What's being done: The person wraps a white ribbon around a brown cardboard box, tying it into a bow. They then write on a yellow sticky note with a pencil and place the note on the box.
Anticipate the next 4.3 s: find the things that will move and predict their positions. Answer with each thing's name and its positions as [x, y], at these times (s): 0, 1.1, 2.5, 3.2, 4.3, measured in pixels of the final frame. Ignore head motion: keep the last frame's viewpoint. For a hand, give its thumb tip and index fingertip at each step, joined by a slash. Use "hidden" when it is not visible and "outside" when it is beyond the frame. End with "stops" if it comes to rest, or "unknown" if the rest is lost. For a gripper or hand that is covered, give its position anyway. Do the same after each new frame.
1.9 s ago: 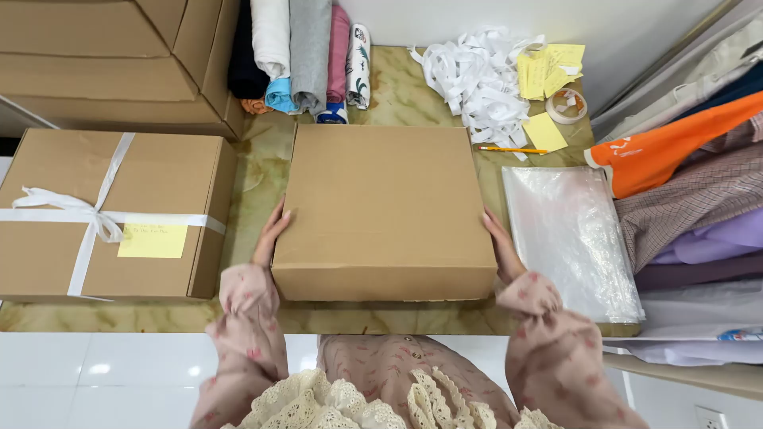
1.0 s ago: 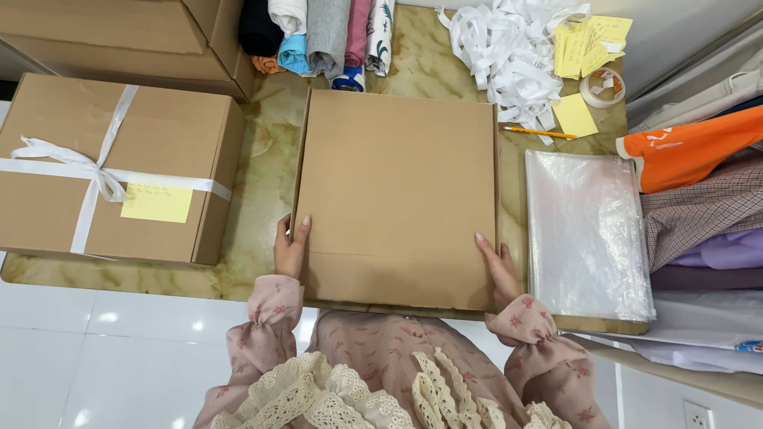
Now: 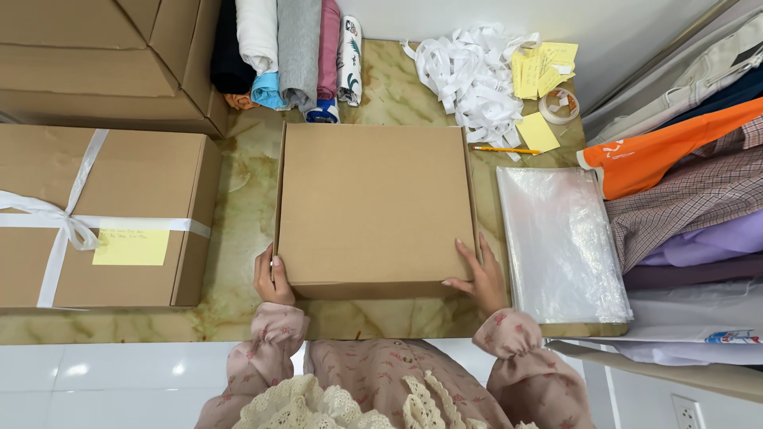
long white ribbon: [467, 173] hidden hidden [439, 174] [431, 239]
left hand: [273, 257]/[274, 243] [398, 181]/[394, 159] [404, 168]/[393, 141] [463, 203]/[455, 221] [401, 197]/[405, 195]
right hand: [444, 282]/[457, 240] [458, 225]/[470, 199] [497, 124]/[490, 104] [468, 165]/[435, 174] [451, 255]/[446, 275]

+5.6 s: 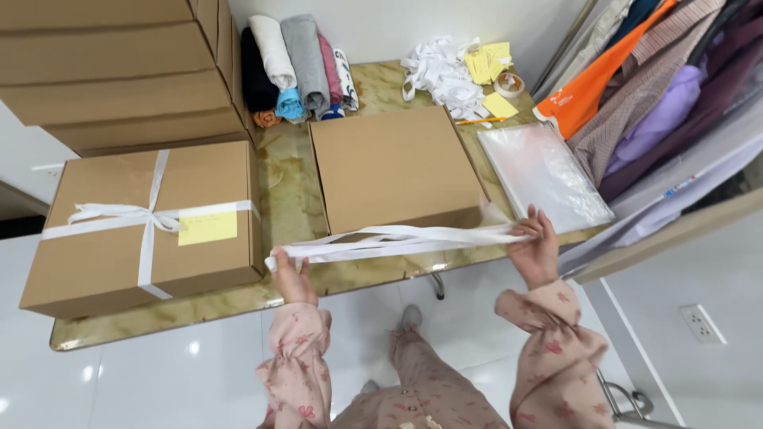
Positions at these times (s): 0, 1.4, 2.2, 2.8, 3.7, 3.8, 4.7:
long white ribbon: [399, 241] [637, 397] [731, 400] [759, 417] [538, 342] [528, 329] [406, 183]
left hand: [277, 247]/[279, 249] [640, 341]/[626, 373] [674, 358]/[664, 357] [678, 376]/[660, 377] [434, 347]/[428, 347] [418, 336]/[412, 346] [330, 188]/[320, 199]
right hand: [540, 210]/[533, 205] [637, 370]/[632, 391] outside outside [642, 318]/[662, 344] [626, 299]/[650, 323] [475, 159]/[489, 171]

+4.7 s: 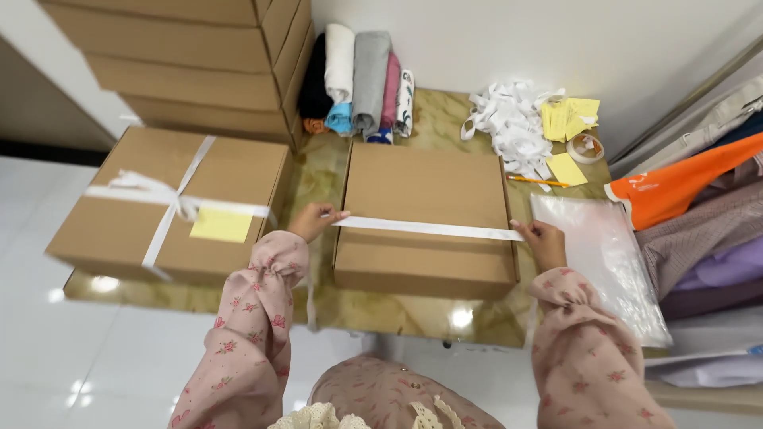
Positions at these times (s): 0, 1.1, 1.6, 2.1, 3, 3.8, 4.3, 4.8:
plain brown cardboard box: [426, 218] [426, 218] [426, 218] [418, 211] [416, 144] [421, 124] [421, 105] [421, 105]
long white ribbon: [429, 229] [419, 204] [419, 207] [420, 211] [302, 198] [348, 182] [377, 154] [406, 155]
left hand: [347, 213]/[334, 221] [342, 187]/[331, 201] [336, 199]/[335, 207] [334, 205]/[331, 212] [307, 165]/[318, 170] [329, 159]/[336, 163] [376, 149]/[383, 151] [410, 155]/[413, 157]
right hand: [514, 222]/[527, 239] [501, 193]/[497, 207] [501, 210]/[501, 218] [494, 225]/[494, 221] [509, 170]/[504, 170] [491, 165]/[482, 168] [455, 158]/[451, 159] [439, 142]/[435, 144]

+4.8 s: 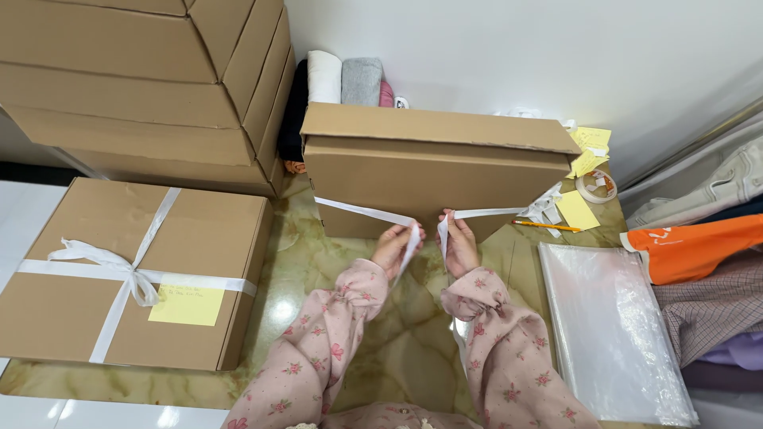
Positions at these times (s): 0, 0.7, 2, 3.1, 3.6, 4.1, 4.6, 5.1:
long white ribbon: [411, 223] [437, 223] [429, 231] [434, 234] [430, 230] [430, 232] [421, 233] [428, 233]
left hand: [416, 224]/[418, 224] [437, 226]/[439, 226] [433, 225]/[429, 221] [432, 222]/[424, 221] [431, 230]/[427, 228] stops
right hand: [450, 211]/[445, 210] [442, 209]/[441, 209] [458, 274]/[458, 273] [592, 365]/[609, 342] [531, 315]/[537, 287] [441, 250]/[448, 237] [416, 234]/[420, 242] [430, 231]/[433, 241]

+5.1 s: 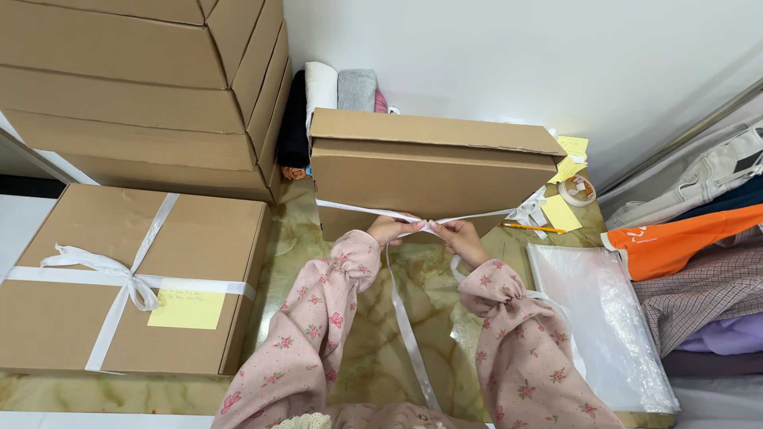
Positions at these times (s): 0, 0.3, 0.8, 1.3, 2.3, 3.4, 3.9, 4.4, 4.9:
long white ribbon: [427, 224] [426, 226] [430, 219] [430, 216] [423, 207] stops
left hand: [426, 224]/[423, 220] [414, 231]/[412, 232] [382, 237]/[383, 233] [425, 218]/[422, 215] [447, 192]/[442, 192] [454, 150]/[446, 156] [454, 124]/[444, 140] [448, 114]/[449, 127] [449, 134]/[451, 120]
right hand: [429, 221]/[431, 232] [427, 220]/[431, 230] [431, 214]/[435, 223] [432, 211]/[435, 219] [424, 211]/[420, 219] [409, 223]/[406, 226] [412, 227]/[408, 226] [421, 244]/[411, 243] [412, 261]/[405, 261]

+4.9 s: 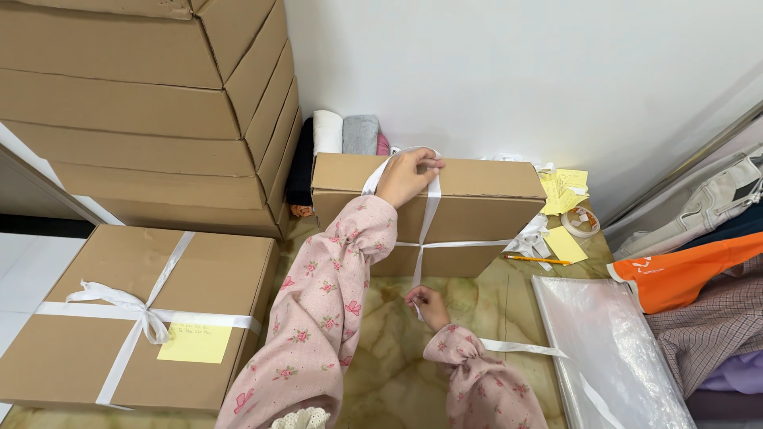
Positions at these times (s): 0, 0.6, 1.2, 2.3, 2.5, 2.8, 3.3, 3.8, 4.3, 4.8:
plain brown cardboard box: [424, 214] [427, 216] [429, 217] [378, 221] [387, 257] [370, 324] [398, 337] [409, 318] [401, 310] [404, 312]
long white ribbon: [422, 244] [425, 238] [427, 238] [347, 268] [354, 297] [323, 280] [378, 313] [391, 303] [399, 307] [406, 318]
left hand: [435, 171]/[437, 158] [449, 221]/[442, 153] [454, 221]/[442, 166] [314, 269]/[294, 195] [314, 311]/[306, 218] [334, 359]/[344, 268] [367, 374]/[408, 330] [384, 361]/[421, 316] [394, 386]/[411, 364] [397, 368]/[405, 354]
right hand: [412, 296]/[405, 296] [415, 296]/[410, 295] [414, 304]/[407, 300] [467, 286]/[457, 280] [466, 266]/[457, 263] [467, 244]/[454, 255] [436, 245]/[430, 251] [423, 237]/[427, 239] [432, 250]/[438, 255] [421, 285]/[421, 286]

